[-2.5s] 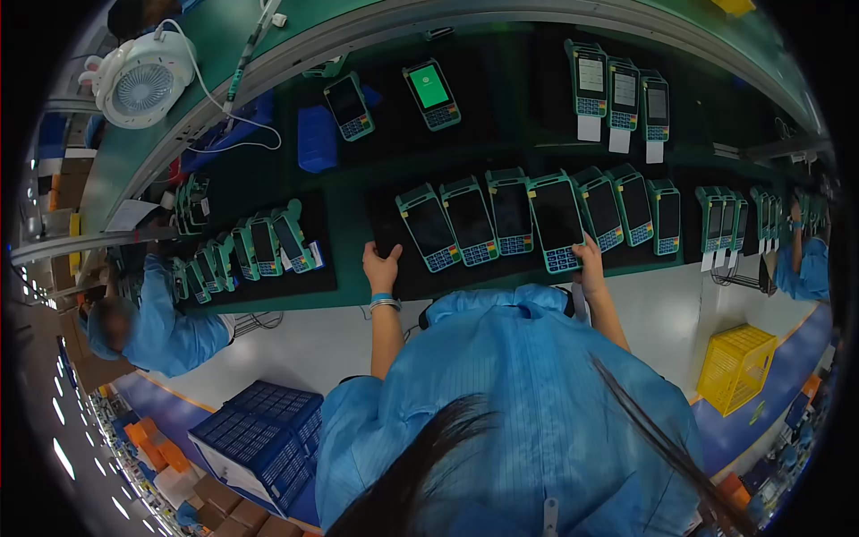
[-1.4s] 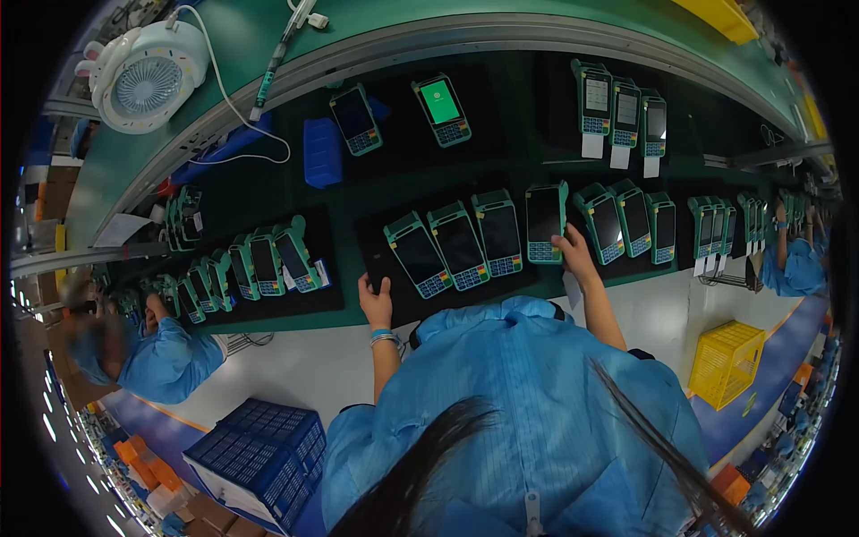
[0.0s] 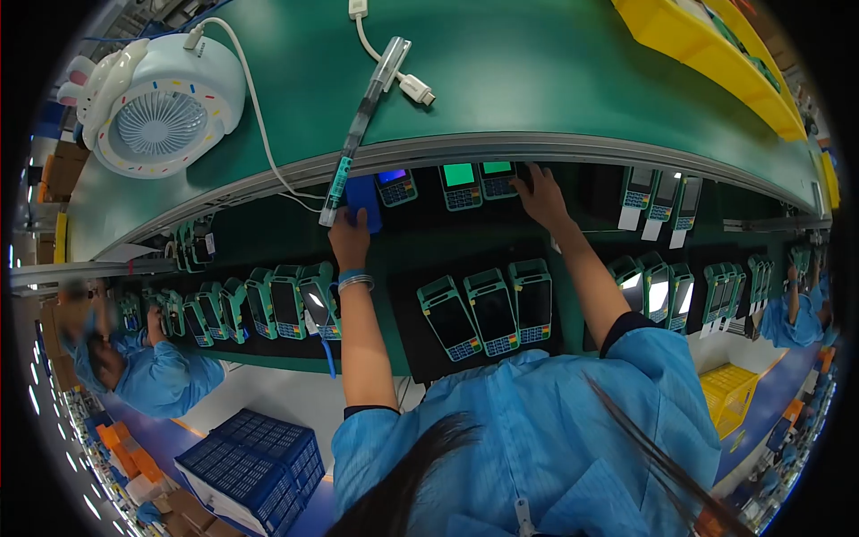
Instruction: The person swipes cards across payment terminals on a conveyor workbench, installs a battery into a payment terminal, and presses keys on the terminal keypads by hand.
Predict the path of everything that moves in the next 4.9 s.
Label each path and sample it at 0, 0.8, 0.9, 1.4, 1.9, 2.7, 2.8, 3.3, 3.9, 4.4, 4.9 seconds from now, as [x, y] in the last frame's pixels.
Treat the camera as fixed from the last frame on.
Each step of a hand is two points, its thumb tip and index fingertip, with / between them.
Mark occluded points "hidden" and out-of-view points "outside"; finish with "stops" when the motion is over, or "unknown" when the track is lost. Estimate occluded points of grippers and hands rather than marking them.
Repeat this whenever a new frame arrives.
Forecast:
small blue plastic bin: [362, 201] [736, 203] [745, 191] [761, 183] [761, 183] hidden hidden hidden hidden hidden hidden
black tray of three terminals: [491, 313] [463, 308] [457, 309] [473, 308] [477, 296] [463, 177] [460, 176] [463, 159] stops
left hand: [361, 212]/[349, 210] [400, 343]/[383, 338] [401, 348]/[383, 343] [416, 334]/[386, 328] [390, 321]/[363, 311] [453, 209]/[440, 177] [458, 217]/[445, 182] [444, 225]/[441, 191] [448, 225]/[437, 212] stops
right hand: [515, 183]/[525, 160] [737, 223]/[751, 217] [732, 221]/[746, 215] [555, 308]/[559, 292] [553, 292]/[559, 290] [504, 205]/[500, 170] [504, 218]/[485, 182] [507, 219]/[484, 182] [501, 226]/[480, 190] stops

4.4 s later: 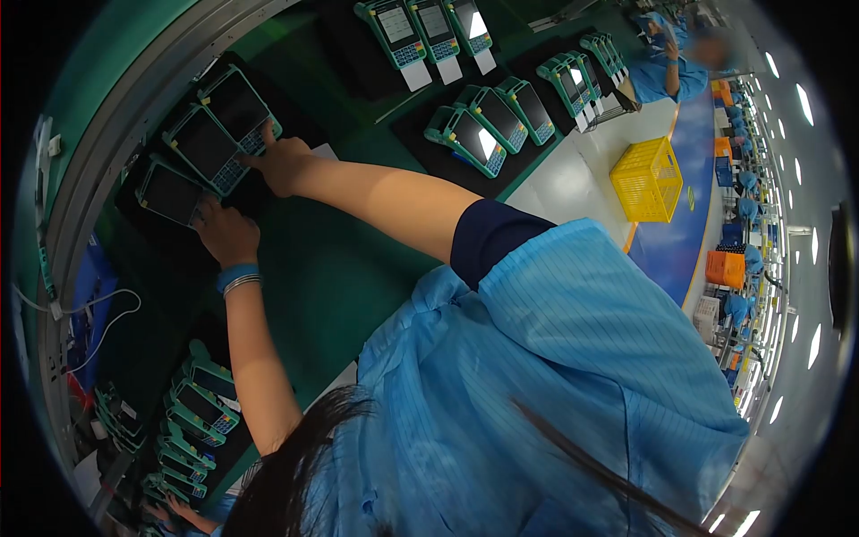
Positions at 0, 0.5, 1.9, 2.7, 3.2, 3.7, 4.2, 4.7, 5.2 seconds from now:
left hand: [240, 217]/[226, 221] [247, 213]/[229, 220] [238, 220]/[227, 222] [249, 231]/[238, 230] [478, 203]/[472, 178] [509, 172]/[505, 143] [501, 168]/[504, 141] stops
right hand: [282, 179]/[239, 164] [283, 179]/[240, 163] [283, 180]/[238, 159] [281, 178]/[236, 158] [536, 156]/[522, 120] [547, 153]/[531, 122] [547, 148]/[530, 120] [546, 147]/[524, 123] [547, 146]/[524, 124]

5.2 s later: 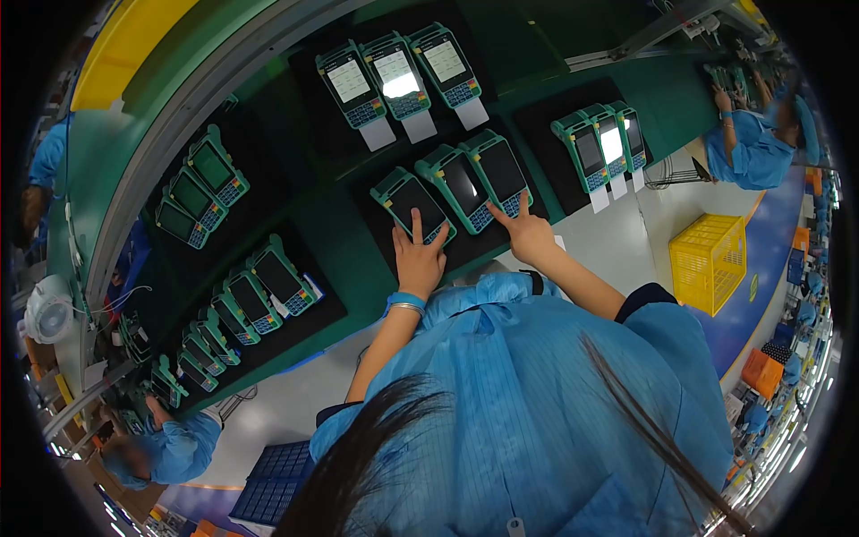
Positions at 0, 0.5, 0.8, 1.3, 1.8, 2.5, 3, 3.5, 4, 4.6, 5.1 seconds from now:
black tray of terminals with cards: [607, 141] [607, 141] [607, 141] [607, 141] [607, 141] [607, 141] [606, 142] [637, 117] [671, 92] [691, 76] [691, 76]
black tray of terminals with cards: [399, 77] [399, 77] [399, 77] [399, 77] [399, 77] [399, 77] [399, 77] [399, 77] [399, 77] [399, 77] [453, 67]
right hand: [516, 233]/[489, 203] [512, 237]/[488, 203] [512, 239]/[490, 203] [512, 240]/[489, 202] [513, 241]/[490, 202] [514, 226]/[500, 194] [546, 168]/[553, 149] [590, 138]/[593, 119] [639, 111]/[642, 98] [482, 61]/[483, 58] [520, 53]/[518, 57]

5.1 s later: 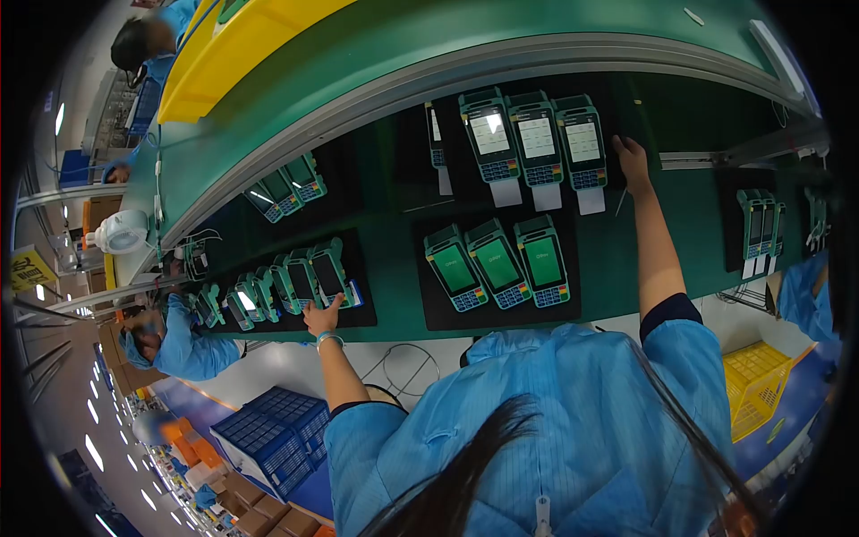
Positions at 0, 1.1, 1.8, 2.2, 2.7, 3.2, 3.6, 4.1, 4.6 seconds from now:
black tray of terminals with cards: [537, 140] [692, 234] [694, 250] [702, 247] [733, 241] [726, 239] stops
black tray of terminals with cards: [427, 150] [427, 150] [427, 150] [427, 150] [427, 150] [427, 150] [427, 150] [427, 150] [497, 122]
green payment terminal: hidden [596, 137] [596, 137] [596, 137] [596, 137] [580, 130] [579, 127] [541, 119] [538, 116]
left hand: [342, 296]/[311, 300] [339, 298]/[311, 302] [334, 302]/[323, 297] [335, 297]/[306, 303] [335, 296]/[307, 301] [341, 290]/[318, 286] [443, 292]/[413, 282] [438, 304]/[414, 300] [415, 316]/[395, 313]
right hand: [614, 137]/[613, 139] [728, 220]/[732, 215] [613, 270]/[617, 240] [623, 253]/[628, 229] [662, 224]/[667, 211] [587, 138]/[602, 135] [578, 144]/[595, 152] [519, 135]/[527, 131] [555, 138]/[554, 149]

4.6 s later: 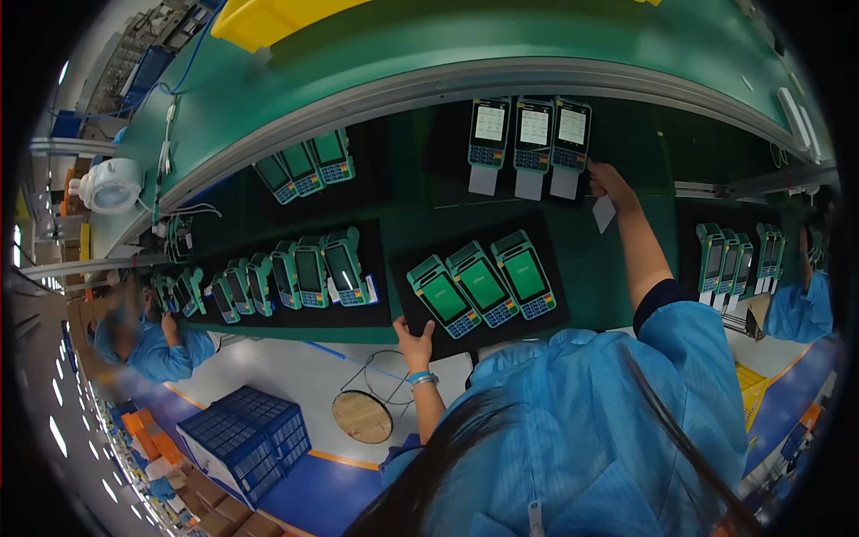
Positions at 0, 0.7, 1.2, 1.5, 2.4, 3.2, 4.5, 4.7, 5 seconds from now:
black tray of three terminals: [482, 285] [479, 280] [481, 267] [488, 263] [504, 261] stops
black tray of terminals with cards: [533, 134] [661, 214] [659, 233] [660, 236] [674, 240] [665, 244] stops
green payment terminal: [572, 134] [692, 207] [701, 208] [702, 208] [693, 207] [588, 223] hidden hidden hidden
black tray of terminals: [310, 273] [310, 273] [310, 273] [310, 273] [310, 273] [328, 271] [350, 269] stops
left hand: [432, 323]/[407, 319] [421, 315]/[399, 305] [422, 301]/[397, 284] [427, 298]/[400, 277] [434, 309]/[406, 270] [432, 320]/[414, 280] [253, 292]/[237, 279] [262, 289]/[247, 272] [265, 306]/[256, 290]
right hand: [585, 157]/[583, 167] [709, 234]/[708, 215] [715, 235]/[719, 212] [714, 239]/[717, 213] [693, 260]/[689, 252] [436, 347]/[435, 343] [297, 282]/[304, 257] [301, 291]/[310, 264] [306, 290]/[314, 267]

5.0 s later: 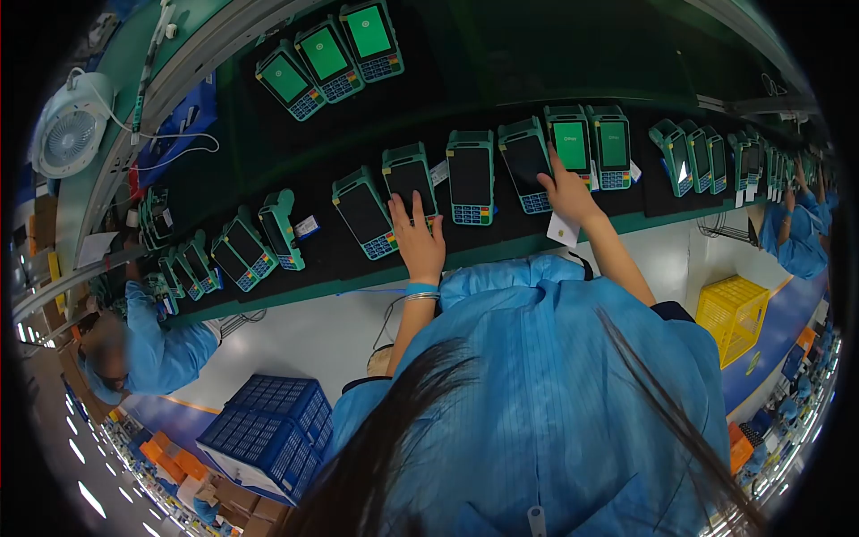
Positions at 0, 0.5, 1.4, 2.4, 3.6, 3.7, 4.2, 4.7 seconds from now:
green payment terminal: [471, 177] [471, 177] [445, 181] stops
green payment terminal: [365, 213] [361, 212] [360, 197] stops
left hand: [439, 215]/[417, 192] [391, 248]/[376, 231] [421, 211]/[384, 216] [419, 210]/[369, 210] [420, 211]/[386, 200] [420, 211]/[386, 199] stops
right hand: [541, 175]/[551, 142] [527, 187]/[521, 154] [465, 213]/[468, 161] stops

